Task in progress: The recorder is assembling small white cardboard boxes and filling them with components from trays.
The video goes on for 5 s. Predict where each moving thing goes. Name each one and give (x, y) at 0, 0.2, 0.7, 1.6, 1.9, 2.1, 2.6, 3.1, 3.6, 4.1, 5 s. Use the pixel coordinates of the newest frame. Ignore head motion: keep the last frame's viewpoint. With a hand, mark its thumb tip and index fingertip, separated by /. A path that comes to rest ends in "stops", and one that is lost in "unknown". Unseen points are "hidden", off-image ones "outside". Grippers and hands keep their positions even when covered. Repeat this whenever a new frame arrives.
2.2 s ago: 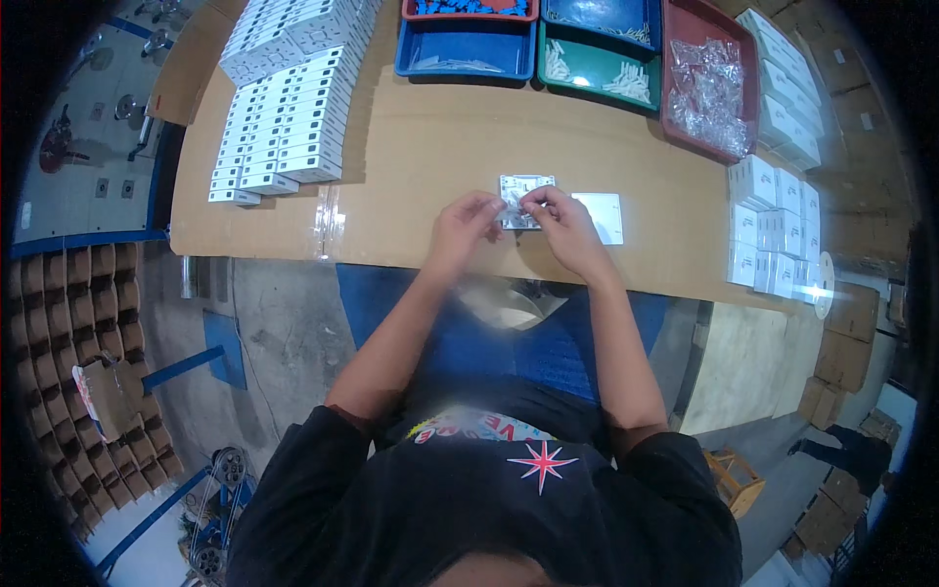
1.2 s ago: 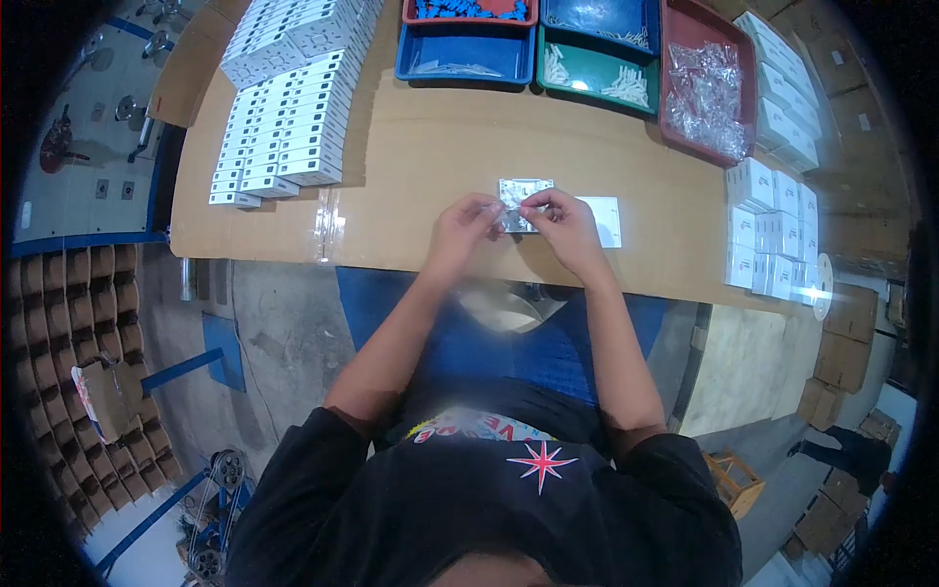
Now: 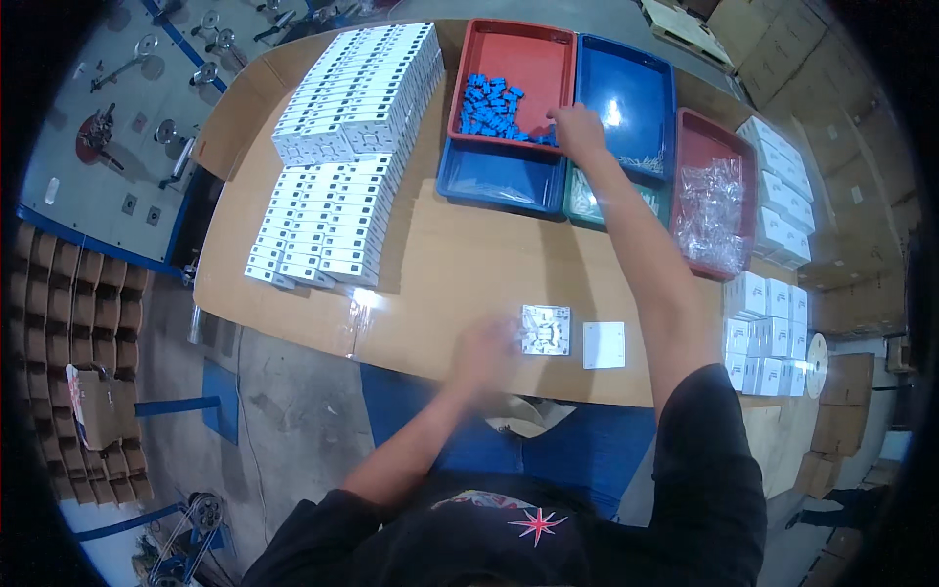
small clear plastic parts bag: (515, 335) (513, 336) (518, 338) (541, 329) (543, 332) (549, 332) (548, 336) (549, 336) (549, 332) (547, 333) hidden
left hand: (511, 327)/(515, 323) (508, 327)/(513, 324) (518, 333)/(516, 332) (528, 335)/(526, 312) (529, 341)/(533, 328) (531, 343)/(536, 331) (535, 347)/(540, 332) (538, 355)/(542, 330) (539, 355)/(540, 330) (537, 354)/(534, 331) (539, 364)/(527, 323)
right hand: (561, 124)/(554, 119) (555, 127)/(548, 120) (560, 196)/(559, 184) (561, 323)/(561, 321) (555, 333)/(560, 327) (560, 331)/(562, 328) (558, 341)/(562, 338) (560, 348)/(560, 340) (562, 347)/(559, 337) (561, 347)/(556, 338) (556, 120)/(548, 113)

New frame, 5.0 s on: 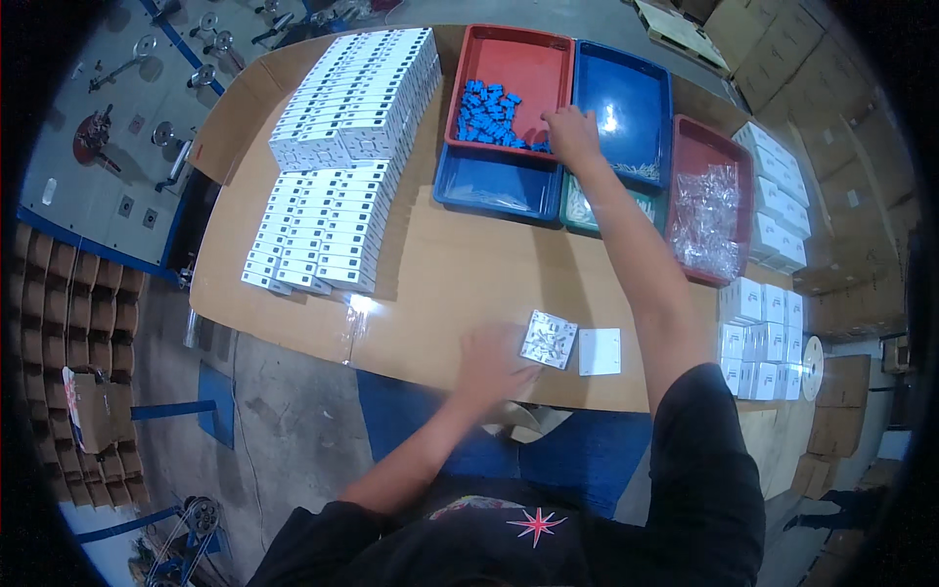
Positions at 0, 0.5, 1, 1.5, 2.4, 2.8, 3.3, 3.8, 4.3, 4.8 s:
small blue plastic component: hidden (542, 127) (567, 212) (544, 317) (535, 313) stops
right hand: (550, 126)/(543, 119) (548, 129)/(546, 126) (568, 219)/(567, 207) (544, 329)/(548, 306) (539, 326)/(543, 303) (540, 323)/(541, 301) (537, 324)/(537, 302) (541, 315)/(538, 300) (540, 315)/(534, 302) (539, 324)/(536, 306)

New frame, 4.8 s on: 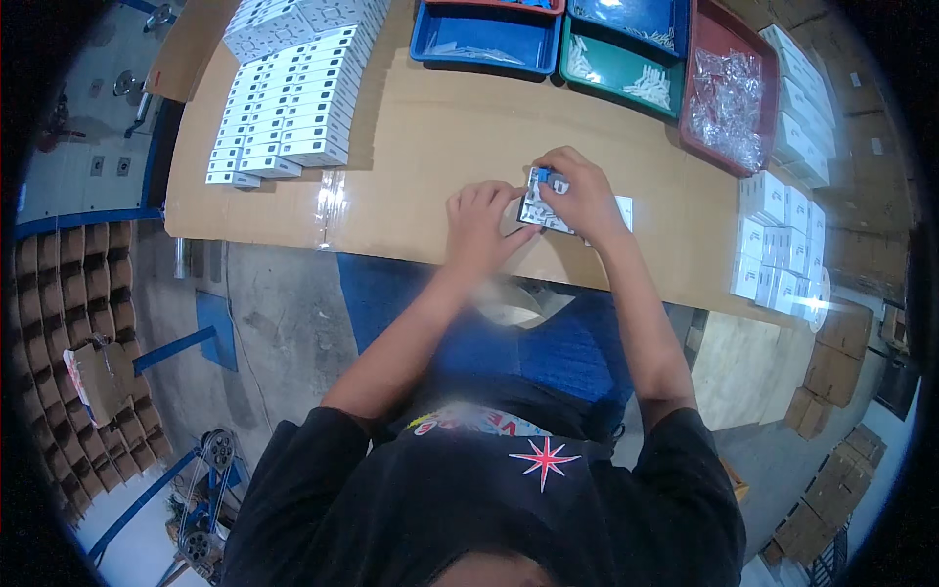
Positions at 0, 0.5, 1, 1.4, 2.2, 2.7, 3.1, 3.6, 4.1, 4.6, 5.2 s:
small white box base with components: (547, 201) (547, 201) (547, 199) (542, 196) (552, 199) (524, 196) (531, 210) stops
white box lid with logo: (619, 214) (619, 214) (619, 214) (619, 214) (612, 222) (634, 233) (631, 229) (584, 212) (581, 209) stops
small blue plastic component: (541, 175) (537, 176) (540, 176) (538, 173) (539, 175) (498, 180) (507, 187) stops
left hand: (533, 229)/(524, 191) (533, 229)/(524, 191) (533, 228)/(525, 193) (529, 229)/(522, 193) (544, 230)/(527, 163) (528, 227)/(495, 167) (509, 191)/(518, 173) (499, 179)/(527, 170) (495, 176)/(526, 170) stops
right hand: (542, 189)/(538, 170) (540, 190)/(540, 171) (544, 194)/(547, 172) (541, 208)/(543, 180) (605, 221)/(631, 214) (648, 222)/(626, 181) (659, 206)/(620, 191) (610, 208)/(590, 208) (602, 213)/(586, 209) (600, 215)/(576, 208) (580, 220)/(569, 201)

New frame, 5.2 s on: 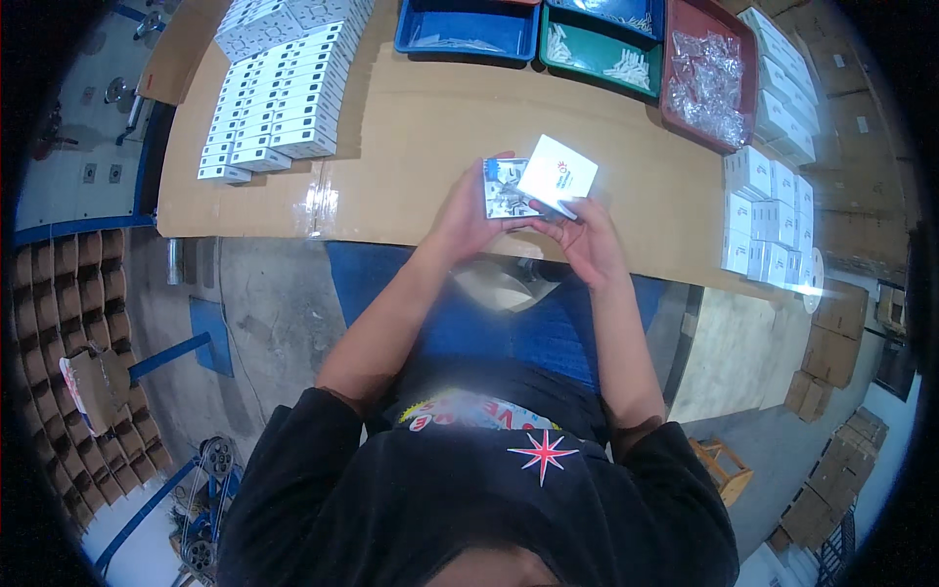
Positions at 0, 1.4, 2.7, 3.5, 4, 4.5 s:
small white box base with components: (512, 189) (519, 200) stops
white box lid with logo: (558, 176) (514, 194) (523, 202) stops
left hand: (481, 157)/(518, 157) (491, 163)/(527, 167) (520, 197)/(528, 190) (523, 203)/(527, 188) (520, 201)/(521, 194) (518, 198)/(520, 193)
right hand: (566, 197)/(555, 181) (511, 230)/(528, 169) (543, 193)/(544, 176) stops

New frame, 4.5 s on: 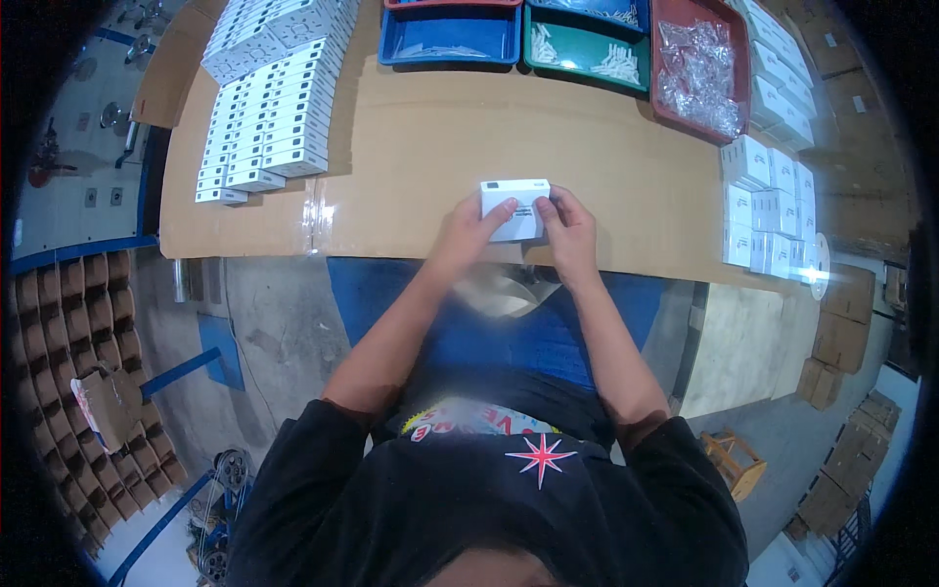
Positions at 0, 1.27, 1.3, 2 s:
small white box base with components: (515, 211) (536, 179) (533, 178) (302, 63)
white box lid with logo: (515, 210) (533, 180) (532, 179) (302, 63)
left hand: (510, 205)/(512, 199) (496, 194)/(513, 169) (499, 198)/(514, 169) (386, 259)/(384, 258)
right hand: (534, 198)/(532, 186) (511, 215)/(536, 185) (517, 211)/(537, 184) (322, 73)/(332, 60)

